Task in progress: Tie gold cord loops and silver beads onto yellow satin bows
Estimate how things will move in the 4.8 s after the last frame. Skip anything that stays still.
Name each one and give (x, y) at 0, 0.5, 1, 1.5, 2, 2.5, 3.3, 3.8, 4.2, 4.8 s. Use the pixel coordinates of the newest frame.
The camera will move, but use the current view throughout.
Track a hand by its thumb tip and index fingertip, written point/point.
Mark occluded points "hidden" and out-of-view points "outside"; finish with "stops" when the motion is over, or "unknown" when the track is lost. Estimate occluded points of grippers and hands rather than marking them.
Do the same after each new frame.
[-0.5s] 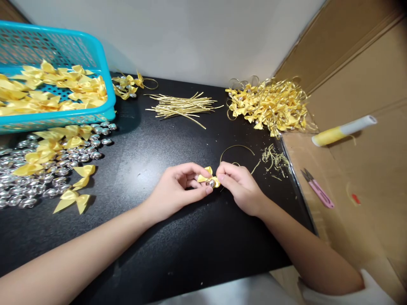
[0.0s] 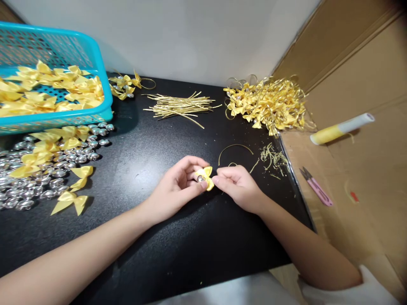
yellow satin bow with silver bead: (204, 178) (207, 177) (203, 180) (204, 181) (205, 186) (208, 178) (204, 187) (204, 181) (209, 187) (208, 187)
long thin gold thread: (232, 164) (232, 164) (232, 164) (232, 164) (233, 164) (233, 163) (220, 183) (221, 183) (227, 167) (229, 166)
left hand: (210, 181)/(209, 173) (210, 177)/(206, 174) (205, 173)/(202, 160) (206, 173)/(201, 154) (205, 182)/(206, 174) (207, 176)/(208, 172) (214, 188)/(205, 192) (208, 176)/(209, 173) (214, 193)/(214, 183) (210, 193)/(217, 180)
right hand: (211, 180)/(233, 189) (208, 186)/(230, 195) (211, 181)/(234, 194) (211, 183)/(235, 196) (209, 187)/(227, 197) (205, 189)/(216, 200) (215, 181)/(241, 190) (216, 179)/(241, 186) (217, 182)/(243, 190) (215, 182)/(232, 192)

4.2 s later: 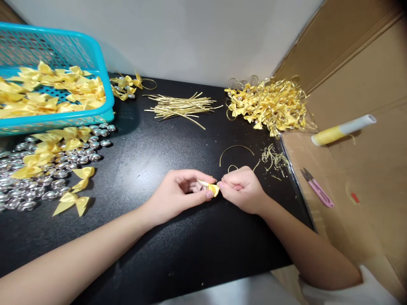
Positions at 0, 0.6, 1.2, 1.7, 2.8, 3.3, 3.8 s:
yellow satin bow with silver bead: (211, 188) (210, 188) (212, 187) (212, 190) (207, 184) stops
long thin gold thread: (229, 169) (230, 168) (231, 167) (222, 192) (217, 195) stops
left hand: (216, 194)/(216, 185) (212, 194)/(218, 181) (212, 196)/(216, 182) (212, 195)/(214, 190) (214, 189)/(207, 187) (212, 189)/(210, 184) (210, 186)/(207, 182)
right hand: (218, 183)/(245, 191) (216, 183)/(233, 194) (214, 187)/(226, 197) (221, 173)/(225, 189) (223, 173)/(231, 186) (218, 175)/(223, 189) (227, 167)/(232, 181)

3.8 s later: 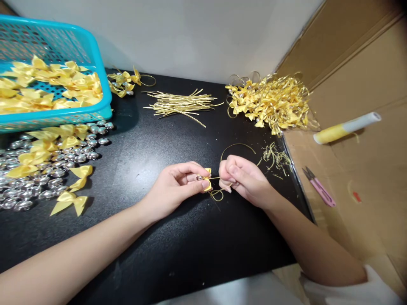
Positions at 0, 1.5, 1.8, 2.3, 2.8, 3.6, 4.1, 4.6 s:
yellow satin bow with silver bead: (205, 180) (215, 181) (212, 178) (208, 174) (209, 174) (210, 179) (215, 186) (211, 191)
long thin gold thread: (217, 193) (220, 178) (222, 181) (219, 177) (223, 179) (218, 174) stops
left hand: (211, 185)/(208, 181) (221, 185)/(219, 190) (214, 176)/(215, 192) (205, 166)/(205, 186) (208, 170)/(205, 188) (211, 180)/(216, 167) (212, 184)/(213, 160) (214, 191)/(216, 172)
right hand: (228, 166)/(233, 180) (238, 179)/(240, 195) (237, 180)/(239, 197) (235, 165)/(235, 176) (212, 181)/(213, 179) (217, 179)/(214, 186) (224, 187)/(229, 200) (214, 187)/(216, 192)

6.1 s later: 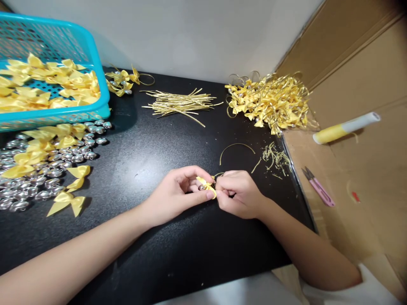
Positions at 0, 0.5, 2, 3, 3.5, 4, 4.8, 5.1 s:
yellow satin bow with silver bead: (207, 187) (208, 187) (211, 181) (207, 188) (167, 184) (127, 180) (186, 205) (211, 219)
long thin gold thread: (218, 175) (219, 181) (229, 181) (219, 181) (198, 148) (226, 169) (219, 155) (208, 157)
left hand: (216, 196)/(213, 187) (213, 196)/(215, 181) (211, 187)/(212, 173) (205, 196)/(210, 183) unknown
right hand: (218, 190)/(232, 201) (222, 187)/(240, 196) (211, 185)/(217, 178) (218, 178)/(240, 188) (303, 144)/(301, 160) (331, 156)/(330, 162) (272, 67)/(271, 78) (204, 90)/(209, 93)

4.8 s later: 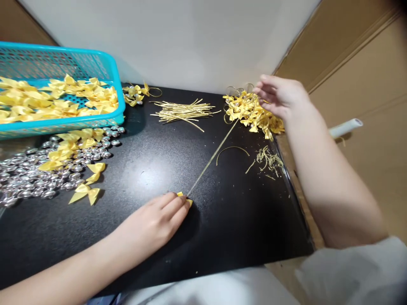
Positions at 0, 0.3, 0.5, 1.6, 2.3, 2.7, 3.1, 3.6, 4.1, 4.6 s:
yellow satin bow with silver bead: (185, 200) (208, 215) (208, 216) (207, 224) stops
long thin gold thread: (214, 155) (206, 158) (204, 158) (202, 163) stops
short curved gold cord: (232, 147) (232, 147) (232, 147) (210, 170) (208, 165) (208, 169) (211, 168) (212, 175) (213, 177) (213, 181)
left hand: (182, 214)/(191, 207) (201, 235)/(205, 234) (206, 236)/(210, 236) (203, 176)/(199, 180) (203, 168)/(203, 173) (212, 178)/(208, 181) (209, 178)/(206, 178) (208, 179)/(207, 173) (212, 180)/(211, 178) (212, 180)/(210, 187)
right hand: (260, 81)/(260, 90) (204, 100)/(208, 102) (200, 102)/(204, 104) (219, 168)/(221, 168) (217, 168)/(211, 175) (208, 174)/(210, 171) (213, 173)/(218, 168) (213, 174)/(225, 170) stops

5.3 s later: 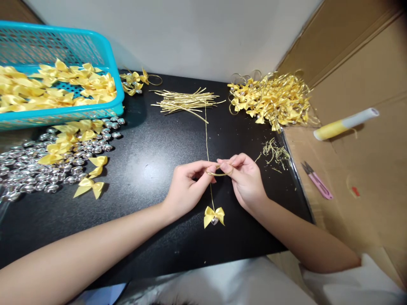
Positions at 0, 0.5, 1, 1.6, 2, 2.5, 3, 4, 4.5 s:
yellow satin bow with silver bead: (214, 217) (214, 217) (214, 217) (214, 217) (214, 217) (214, 217) (214, 217) (215, 216) (214, 184)
short curved gold cord: (219, 175) (220, 176) (218, 187) (220, 186) (220, 186) (218, 188) (219, 182) (221, 188) (228, 190)
left hand: (217, 169)/(222, 171) (219, 173)/(225, 170) (218, 175)/(222, 172) (216, 175)/(217, 178) (216, 176)/(216, 180) (218, 176)/(215, 181) (216, 174)/(216, 179) (211, 216)/(207, 208) (217, 190)/(210, 192)
right hand: (221, 165)/(234, 167) (221, 164)/(233, 168) (220, 172)/(225, 177) (223, 173)/(228, 185) (222, 174)/(226, 184) (220, 178)/(224, 179) (221, 173)/(222, 183) (222, 175)/(229, 189) (225, 176)/(233, 189)

